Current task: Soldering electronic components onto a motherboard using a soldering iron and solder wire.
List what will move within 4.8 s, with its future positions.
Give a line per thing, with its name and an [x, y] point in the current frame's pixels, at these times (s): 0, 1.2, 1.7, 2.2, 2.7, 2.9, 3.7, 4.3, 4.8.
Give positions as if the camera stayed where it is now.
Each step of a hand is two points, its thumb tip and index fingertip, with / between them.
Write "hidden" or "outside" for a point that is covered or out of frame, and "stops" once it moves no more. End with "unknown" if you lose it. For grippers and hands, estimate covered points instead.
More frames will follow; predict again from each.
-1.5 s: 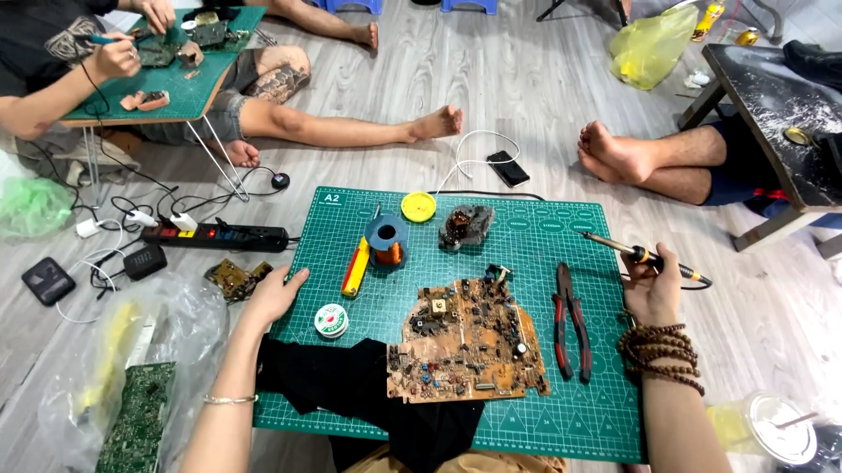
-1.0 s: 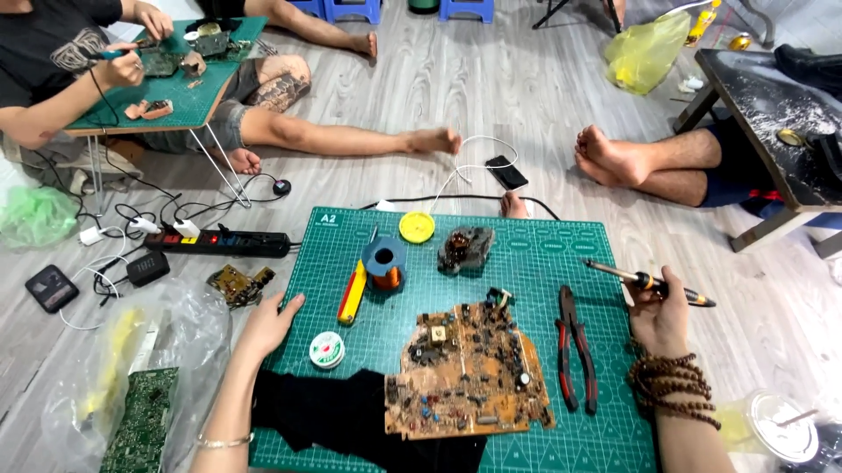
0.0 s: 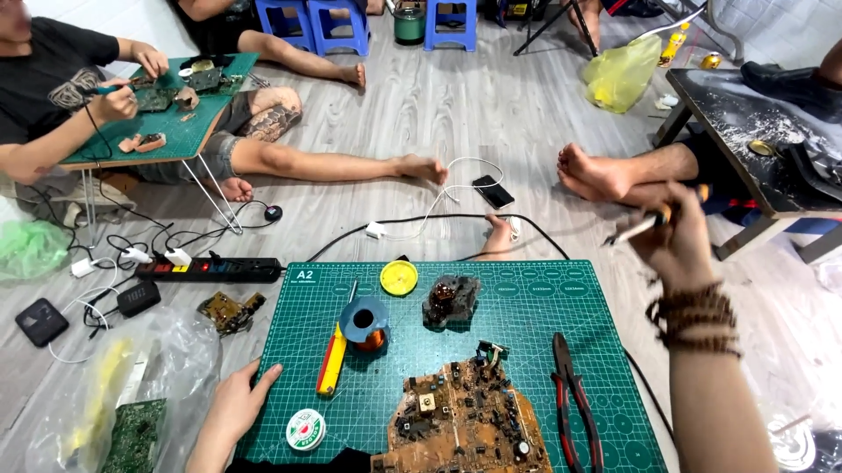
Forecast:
black and orange soldering iron: [660, 215] [558, 299] [543, 322] [529, 323] [539, 311] [546, 306] [549, 295] stops
large brown and green circuit board: [463, 427] [463, 427] [463, 427] [463, 427] [463, 427] [463, 427] [468, 405] stops
small table with green cutting mat top: [445, 394] [455, 358] stops
left hand: [277, 368]/[264, 370] [424, 334]/[408, 335] [435, 366]/[426, 341] [431, 356]/[430, 339] [431, 342]/[427, 338] [433, 345]/[430, 341] [426, 349]/[423, 347] [428, 353]/[427, 354] [429, 345]/[429, 338]
right hand: [669, 187]/[669, 203] [566, 289]/[560, 292] [551, 303]/[550, 316] [536, 302]/[532, 319] [553, 292]/[552, 301] [559, 288]/[557, 298] [562, 276]/[560, 287] stops

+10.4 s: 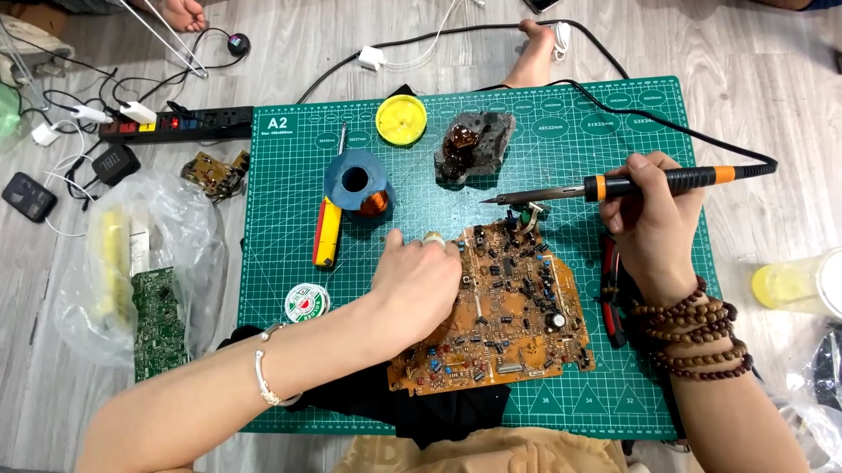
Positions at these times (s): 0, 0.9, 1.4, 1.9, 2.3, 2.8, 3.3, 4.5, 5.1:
black and orange soldering iron: [609, 187] [608, 185] [606, 186] [610, 188] [606, 208] [565, 234] stops
large brown and green circuit board: [491, 310] [492, 311] [491, 313] [495, 312] [484, 308] [480, 304] stops
left hand: [437, 278]/[436, 266] [438, 271]/[441, 267] [435, 269]/[443, 262] [428, 256]/[429, 251] [425, 284]/[421, 265] [410, 275]/[391, 279] [423, 284]/[411, 264] [425, 293]/[408, 271] [424, 295]/[407, 272]
right hand: [637, 161]/[632, 179] [636, 151]/[622, 176] [634, 154]/[621, 178] [637, 161]/[634, 177] [631, 175]/[622, 194] [584, 207]/[580, 219] [584, 209]/[578, 220] [578, 206]/[572, 222] [576, 208]/[572, 222]

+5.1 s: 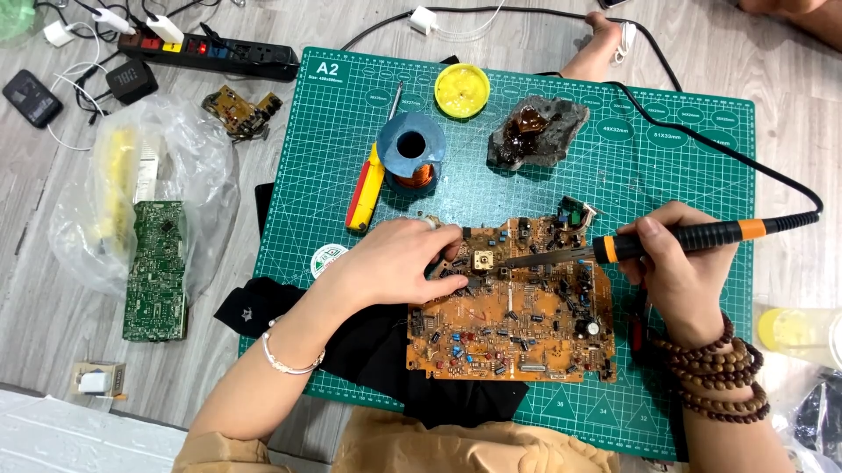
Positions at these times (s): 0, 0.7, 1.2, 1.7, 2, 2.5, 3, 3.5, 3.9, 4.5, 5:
black and orange soldering iron: [618, 247] [617, 248] [695, 241] [742, 227] [814, 205] [817, 200] [820, 204] [800, 208] [723, 239] [719, 238] [681, 251]
large brown and green circuit board: [512, 301] [512, 301] [513, 304] [517, 301] [541, 281] [497, 217] [484, 172] [516, 194] [483, 188] [506, 201] [526, 231]
left hand: [460, 282]/[444, 255] [463, 278]/[449, 249] [475, 272]/[476, 245] [480, 271]/[484, 248] [471, 245]/[468, 220] [459, 235]/[478, 227] [463, 245]/[496, 246] [447, 240]/[499, 264] [470, 258]/[485, 274] [472, 270]/[507, 261] [474, 270]/[505, 273]
right hand: [642, 222]/[633, 236] [638, 224]/[629, 236] [739, 215]/[729, 233] [799, 206]/[764, 225] outside/[838, 206] outside/[841, 200] outside outside/[815, 205] [781, 212]/[741, 226] [772, 213]/[737, 227] [720, 227]/[684, 237]

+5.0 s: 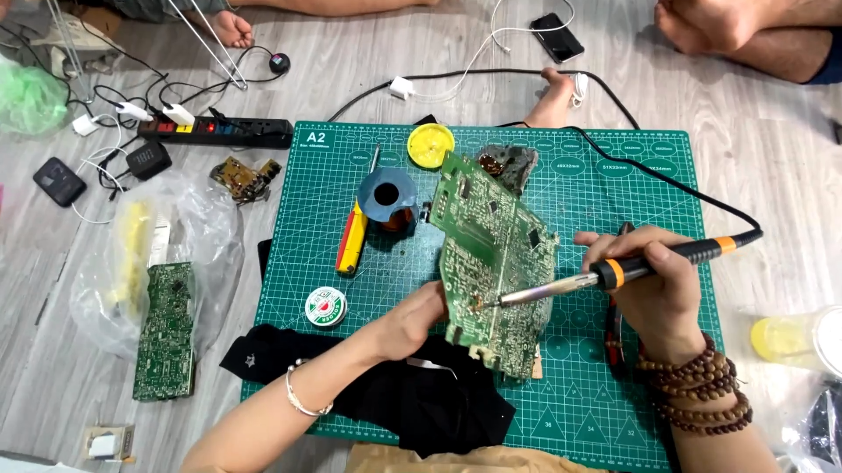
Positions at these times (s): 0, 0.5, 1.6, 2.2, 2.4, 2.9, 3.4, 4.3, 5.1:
black and orange soldering iron: [618, 271] [585, 251] [583, 243] [583, 243] [584, 242] [585, 244] [591, 250] [581, 307] [583, 309]
large brown and green circuit board: [495, 267] [501, 290] [494, 271] [495, 271] [494, 271] [495, 270] [500, 268] [494, 262] [496, 262]
left hand: [451, 306]/[481, 307] [443, 264]/[470, 272] [437, 260]/[459, 258] [438, 274]/[452, 231] [439, 275]/[454, 231] [439, 272]/[453, 233] [441, 266]/[458, 233] [436, 266]/[452, 248] [437, 265]/[453, 246]
right hand: [646, 247]/[618, 259] [613, 233]/[575, 223] [594, 220]/[568, 230] [591, 221]/[570, 229] [592, 220]/[571, 230] [591, 220]/[574, 231] [590, 230]/[574, 236] [561, 297]/[562, 286] [571, 300]/[568, 291]

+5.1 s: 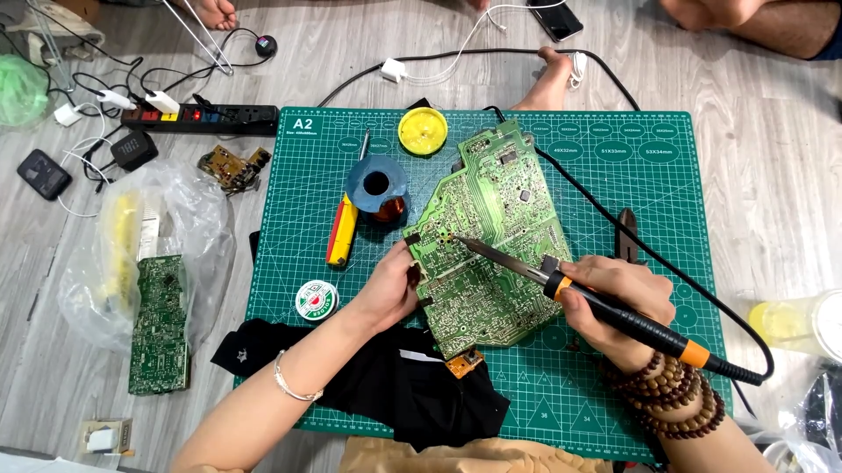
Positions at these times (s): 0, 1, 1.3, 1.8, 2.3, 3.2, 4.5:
right hand: [564, 286]/[561, 277] [568, 285]/[564, 274] [572, 282]/[564, 271] [574, 282]/[564, 272] [574, 285]/[567, 271] [574, 278]/[566, 270] [581, 272]/[570, 265]

